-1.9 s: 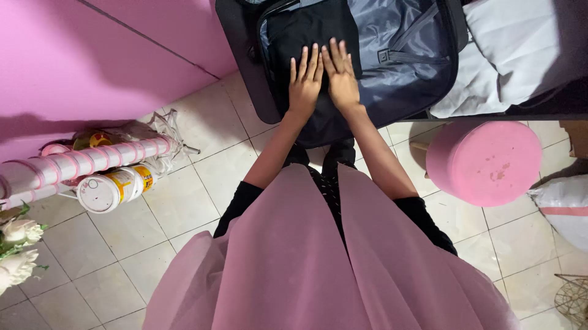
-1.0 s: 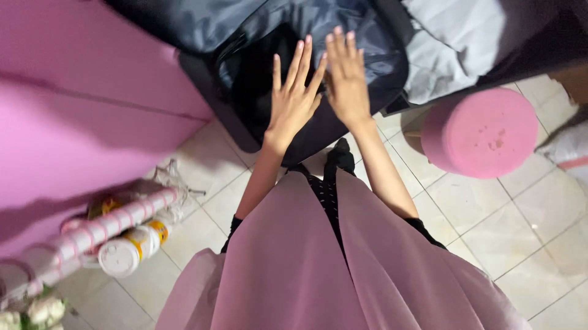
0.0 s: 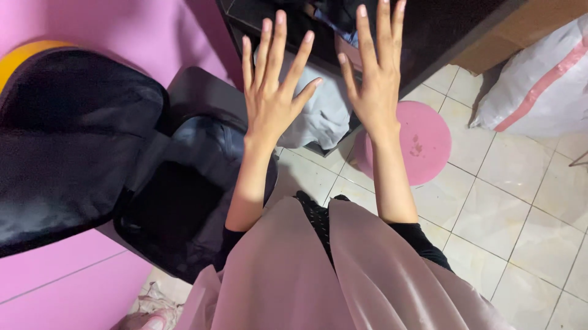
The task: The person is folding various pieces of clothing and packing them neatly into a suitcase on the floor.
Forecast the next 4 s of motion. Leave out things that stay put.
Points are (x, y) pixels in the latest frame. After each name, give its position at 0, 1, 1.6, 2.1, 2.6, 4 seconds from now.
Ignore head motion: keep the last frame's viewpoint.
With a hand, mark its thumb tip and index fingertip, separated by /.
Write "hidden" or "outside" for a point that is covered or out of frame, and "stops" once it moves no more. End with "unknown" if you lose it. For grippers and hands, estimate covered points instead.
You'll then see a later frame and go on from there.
folded grey garment: hidden outside outside outside (295, 84) (192, 215)
left hand: (321, 78)/(310, 35) outside outside (338, 10)/outside (292, 135)/(294, 120) (215, 242)/(155, 236)
right hand: (343, 54)/(363, 15) outside outside (372, 13)/outside (325, 117)/(314, 105) (199, 226)/(178, 206)

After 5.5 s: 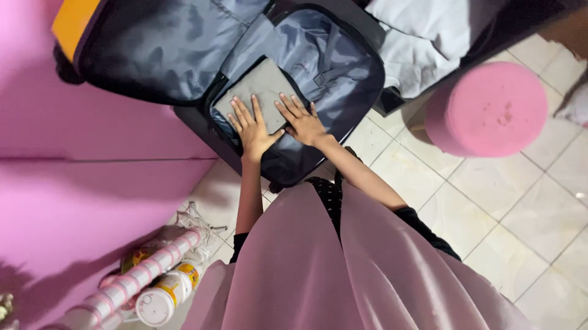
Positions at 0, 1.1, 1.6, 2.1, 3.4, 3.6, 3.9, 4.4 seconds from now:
left hand: (285, 132)/(250, 95) (286, 126)/(255, 91) (378, 78)/(377, 50) outside outside outside outside outside
right hand: (287, 132)/(277, 102) (287, 134)/(279, 101) (399, 61)/(433, 18) outside outside outside outside outside

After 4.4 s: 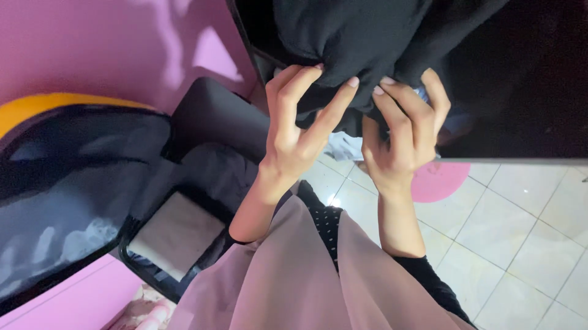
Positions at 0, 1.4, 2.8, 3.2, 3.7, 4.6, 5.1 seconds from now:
folded black garment: (358, 41) (188, 213) (211, 183) stops
left hand: (322, 103)/(353, 81) (164, 265)/(139, 272) (190, 225)/(149, 203) (190, 221)/(152, 206) (195, 220)/(158, 204) (189, 218)/(149, 206) (189, 219)/(150, 207)
right hand: (372, 108)/(377, 93) (198, 243)/(186, 242) (175, 188)/(158, 168) (187, 193)/(179, 175) (189, 193)/(180, 175) stops

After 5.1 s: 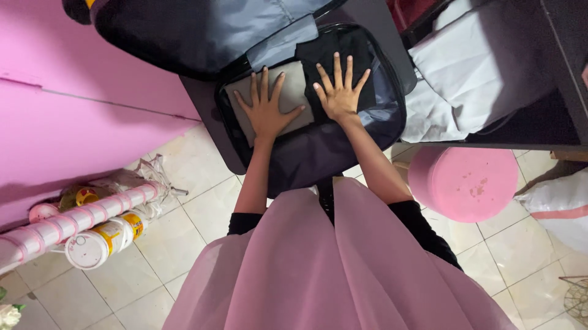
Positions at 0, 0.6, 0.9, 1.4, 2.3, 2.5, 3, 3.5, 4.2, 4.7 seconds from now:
navy satin garment: hidden hidden hidden hidden outside outside outside outside (528, 119) (397, 144)
left hand: (306, 108)/(281, 75) (314, 109)/(293, 69) (390, 123)/(398, 80) (504, 151)/(533, 105) outside outside outside outside (515, 143)/(542, 130) (393, 158)/(400, 149)
right hand: (315, 84)/(319, 62) (337, 105)/(351, 73) (412, 128)/(456, 96) (560, 160)/outside outside outside outside outside (518, 148)/(541, 135) (418, 160)/(412, 146)

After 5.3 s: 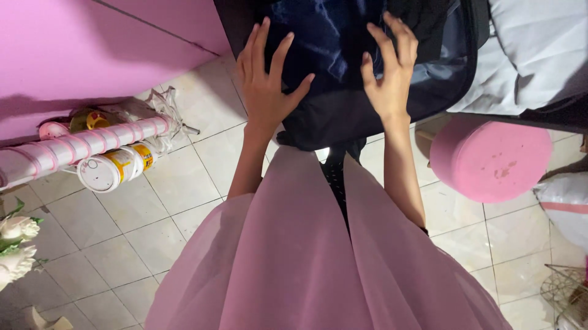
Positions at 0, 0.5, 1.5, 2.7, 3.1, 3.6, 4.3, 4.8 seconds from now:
navy satin garment: (312, 39) (316, 39) (318, 100) stops
left hand: (313, 72)/(289, 35) (318, 76)/(309, 15) (351, 77)/(344, 25) outside outside outside outside outside
right hand: (367, 56)/(370, 30) (332, 53)/(333, 20) (363, 65)/(384, 26) outside outside outside outside outside

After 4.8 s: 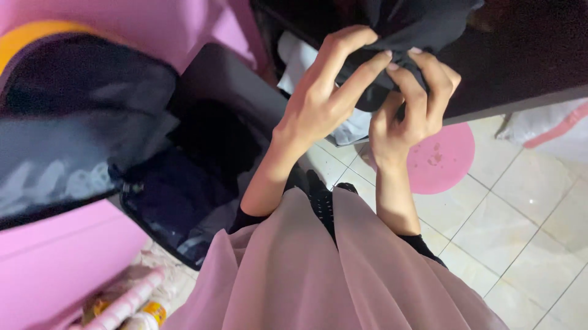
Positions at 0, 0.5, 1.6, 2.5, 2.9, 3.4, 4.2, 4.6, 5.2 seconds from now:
soft black garment: (409, 37) (280, 87) (233, 106) stops
left hand: (366, 78)/(385, 52) (241, 157)/(235, 147) (220, 142)/(188, 116) (221, 175)/(199, 147) (215, 171)/(189, 152) (257, 140)/(248, 117) (363, 127)/(371, 99) (435, 88)/(450, 53) (528, 11)/outside
right hand: (396, 92)/(395, 66) (274, 152)/(255, 145) (235, 125)/(223, 113) (234, 146)/(203, 130) (224, 154)/(196, 131) (267, 146)/(263, 109) (376, 125)/(402, 89) (466, 81)/(508, 43) (541, 6)/outside

